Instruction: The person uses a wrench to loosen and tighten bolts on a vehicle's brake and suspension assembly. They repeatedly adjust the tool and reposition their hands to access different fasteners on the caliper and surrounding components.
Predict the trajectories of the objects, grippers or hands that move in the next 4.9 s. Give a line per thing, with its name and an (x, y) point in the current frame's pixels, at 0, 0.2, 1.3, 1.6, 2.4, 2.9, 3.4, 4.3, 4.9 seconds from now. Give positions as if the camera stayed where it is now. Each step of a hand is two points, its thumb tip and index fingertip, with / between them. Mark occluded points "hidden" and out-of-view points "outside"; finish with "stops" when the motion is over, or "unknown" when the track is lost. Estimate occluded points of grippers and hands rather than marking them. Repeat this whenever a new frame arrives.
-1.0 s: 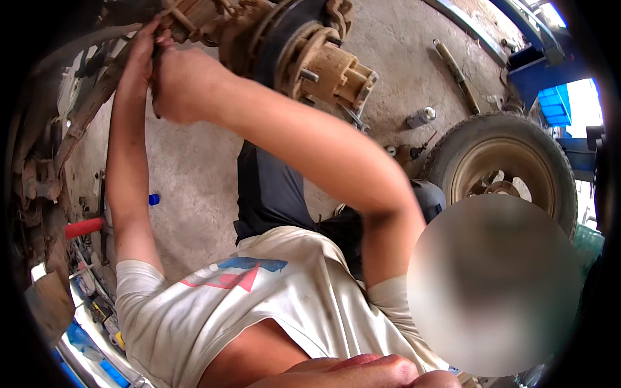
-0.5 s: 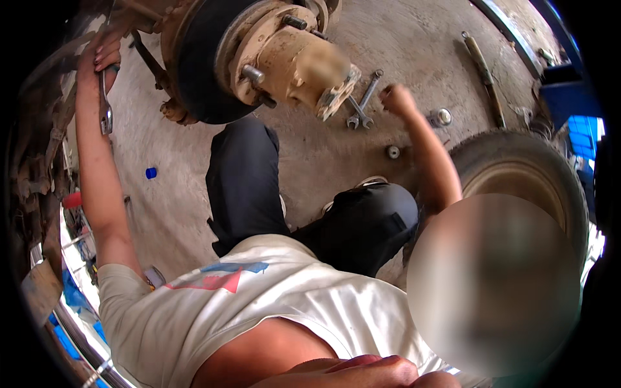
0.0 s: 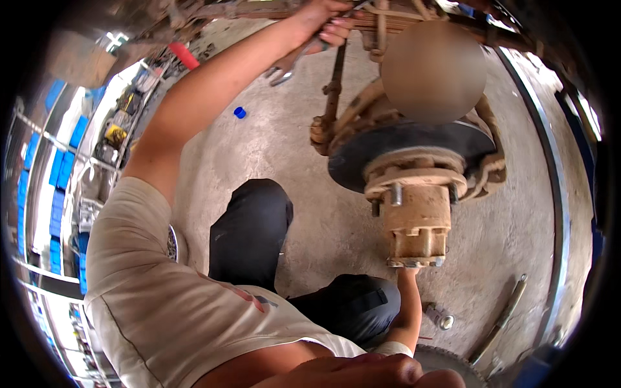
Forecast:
large dark combination wrench: (310, 45) (336, 42) (376, 49) (373, 57) (379, 50) (338, 35) (343, 34) (398, 44) (407, 37)
slim silver combination wrench: hidden hidden (269, 133) (272, 118) (269, 122) (268, 112) (277, 117) (368, 188) (386, 192)
left hand: (353, 5)/(362, 18) (362, 8)/(370, 19) (388, 17)/(384, 25) (389, 16)/(384, 26) (389, 18)/(385, 31) (341, 31)/(332, 61) (346, 37)/(336, 70) (427, 52)/(391, 64) (422, 38)/(417, 66)
right hand: (408, 253)/(417, 252) (407, 256)/(417, 257) (245, 131)/(237, 134) (245, 111)/(240, 114) (249, 118)/(234, 129) (256, 112)/(228, 130) (269, 118)/(232, 135) (386, 165)/(349, 209) (404, 166)/(370, 212)

